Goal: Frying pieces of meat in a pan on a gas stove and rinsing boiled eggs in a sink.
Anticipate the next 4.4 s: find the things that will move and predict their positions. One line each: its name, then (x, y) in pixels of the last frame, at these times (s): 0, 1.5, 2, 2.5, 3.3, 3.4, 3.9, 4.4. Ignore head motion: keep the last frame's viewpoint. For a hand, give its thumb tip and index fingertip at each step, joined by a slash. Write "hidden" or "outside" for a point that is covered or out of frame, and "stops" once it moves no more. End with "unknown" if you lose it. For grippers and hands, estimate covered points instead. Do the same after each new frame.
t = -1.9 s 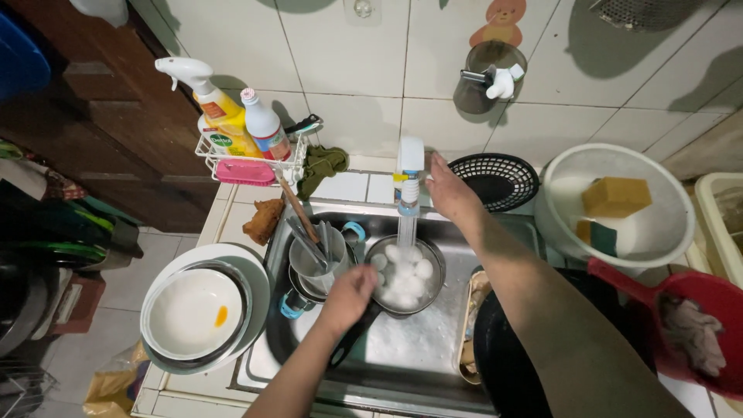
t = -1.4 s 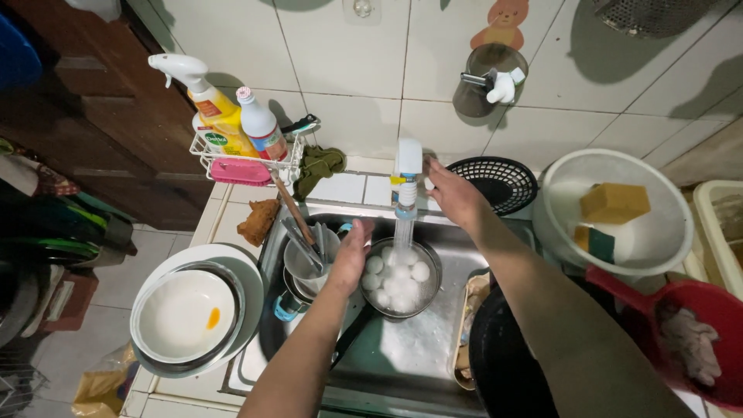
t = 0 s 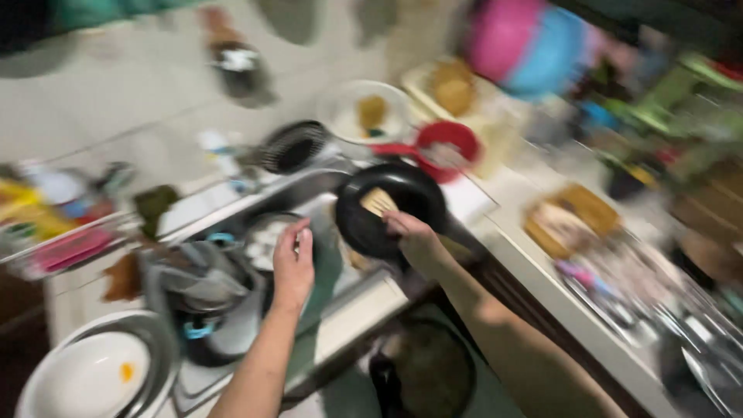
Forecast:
metal tongs: hidden (739, 332) (724, 320) outside outside outside outside outside
left hand: (305, 233)/(306, 224) (603, 374)/(589, 355) (602, 367)/(590, 346) (620, 363)/(623, 326) (619, 385)/(611, 340) (629, 385)/(616, 344) outside/(648, 408) outside
right hand: (400, 235)/(385, 219) outside outside outside outside outside outside outside

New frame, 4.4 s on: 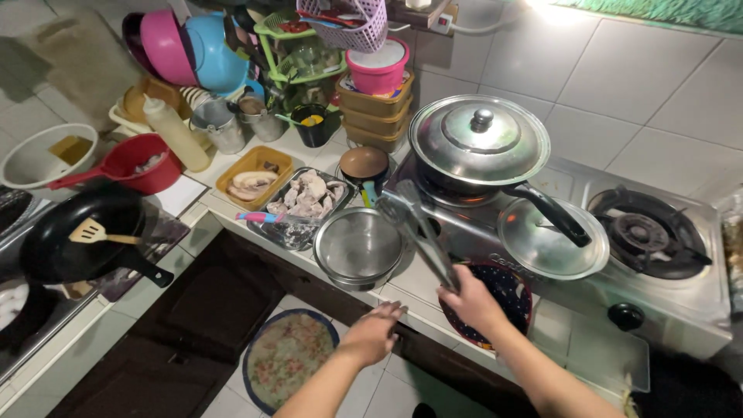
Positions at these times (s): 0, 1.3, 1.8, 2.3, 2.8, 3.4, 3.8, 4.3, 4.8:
metal tongs: (423, 237) (592, 204) (604, 216) (612, 209) (617, 220) (581, 212) (584, 216) (595, 207) (593, 202)
large steel lid with knob: (478, 139) (478, 139) (478, 139) (498, 138) (509, 149) (481, 141) stops
left hand: (394, 336)/(403, 309) (432, 281)/(433, 267) (427, 236)/(423, 231) (446, 295)/(440, 288) (395, 320)/(394, 309) (381, 324)/(381, 316) (406, 313)/(403, 299) (413, 319)/(410, 298) (411, 322)/(413, 291)
right hand: (439, 288)/(449, 271) (613, 223)/(609, 232) (626, 237)/(621, 247) (642, 235)/(629, 243) (634, 242)/(627, 252) (600, 236)/(593, 246) (602, 236)/(598, 246) (615, 230)/(612, 240) (616, 222)/(612, 231)

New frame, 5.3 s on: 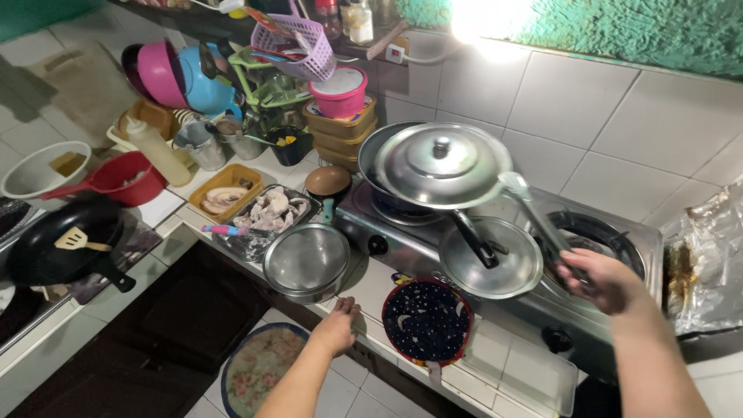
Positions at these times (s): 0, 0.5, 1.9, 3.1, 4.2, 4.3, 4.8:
metal tongs: (543, 230) (544, 230) (623, 324) (657, 401) (423, 193) stops
large steel lid with knob: (442, 165) (442, 165) (518, 217) (545, 260) stops
left hand: (352, 335)/(358, 305) (350, 336)/(357, 305) (346, 340)/(355, 307) (351, 344)/(359, 311) (339, 321)/(342, 304) (332, 325)/(335, 308) (316, 328)/(322, 311)
right hand: (565, 255)/(563, 260) (568, 253)/(564, 260) (628, 356)/(611, 359) outside (441, 194)/(445, 191) (446, 197)/(451, 192) (461, 206)/(466, 200)

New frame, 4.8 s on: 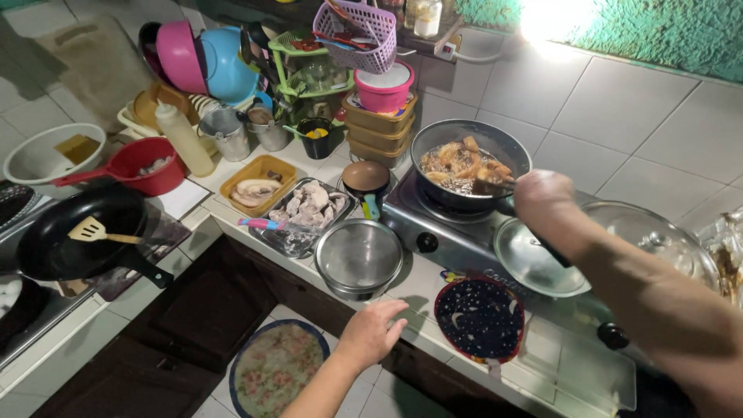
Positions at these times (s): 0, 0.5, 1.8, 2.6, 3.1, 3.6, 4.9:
metal tongs: (499, 187) (551, 178) (557, 163) (552, 195) (532, 213) (415, 283) (513, 190)
browned fried meat piece: (492, 175) (495, 173) (491, 133) (492, 160) (474, 167) (357, 252) (370, 265)
left hand: (404, 323)/(405, 306) (386, 322)/(390, 307) (402, 295)/(397, 278) (338, 300)/(320, 277) (308, 288)/(298, 269) (262, 289)/(260, 283) (325, 272)/(318, 263)
right hand: (540, 199)/(542, 193) (579, 196)/(586, 207) (584, 181)/(579, 185) (582, 218)/(576, 225) (563, 242)/(558, 247) (445, 315)/(445, 320) (560, 195)/(561, 197)

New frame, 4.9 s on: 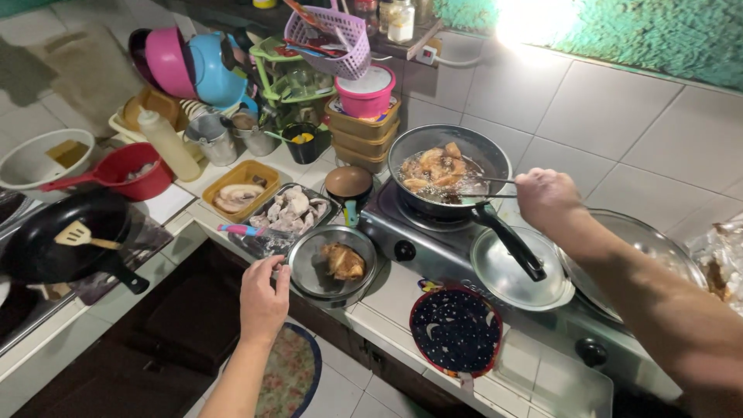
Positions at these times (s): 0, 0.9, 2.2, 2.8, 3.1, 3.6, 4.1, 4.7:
metal tongs: (485, 188) (501, 207) (445, 188) (508, 194) (491, 191) (466, 195) (512, 176) (468, 179)
left hand: (287, 268)/(281, 260) (247, 288)/(245, 276) (273, 295)/(266, 284) (266, 287)/(262, 275) (275, 282)/(271, 271) (286, 284)/(280, 273) (280, 278)/(275, 269) (278, 286)/(273, 276)
right hand: (531, 194)/(533, 196) (531, 245)/(555, 226) (478, 206)/(480, 202) (538, 205)/(541, 214) (517, 207)/(531, 205) (500, 203)/(506, 201) (546, 194)/(555, 190) (511, 180)/(509, 181)

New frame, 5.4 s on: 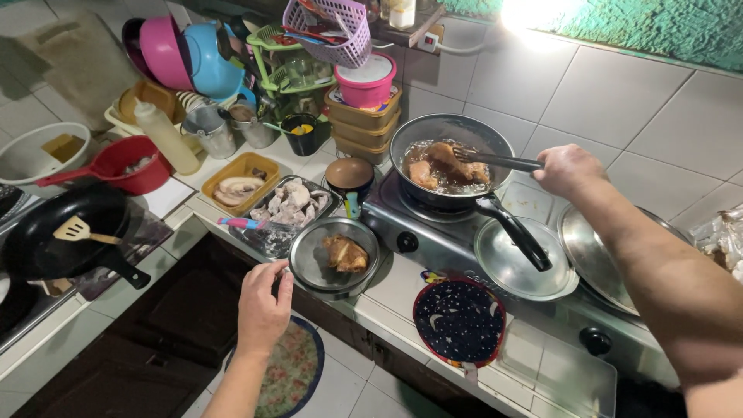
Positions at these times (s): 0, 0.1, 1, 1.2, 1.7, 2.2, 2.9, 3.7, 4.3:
metal tongs: (502, 161) (501, 162) (462, 179) (474, 176) (520, 176) (511, 169) (525, 147) (491, 148) (479, 166)
long fried meat strip: (450, 160) (449, 160) (432, 160) (440, 165) (453, 161) (461, 159) (471, 109) (441, 115) (435, 124)
left hand: (290, 275)/(285, 263) (289, 275)/(285, 263) (284, 279)/(280, 269) (283, 279)/(279, 268) (281, 276)/(277, 267) (292, 273)/(288, 264) (286, 270)/(283, 262) (275, 272)/(272, 265) (267, 271)/(267, 264)
right hand: (533, 174)/(539, 168) (528, 175)/(540, 162) (503, 197)/(504, 197) (504, 190)/(512, 192) (545, 180)/(539, 190) (540, 186)/(552, 193) (550, 186)/(554, 186) (516, 187)/(520, 182) (497, 208)/(503, 202)

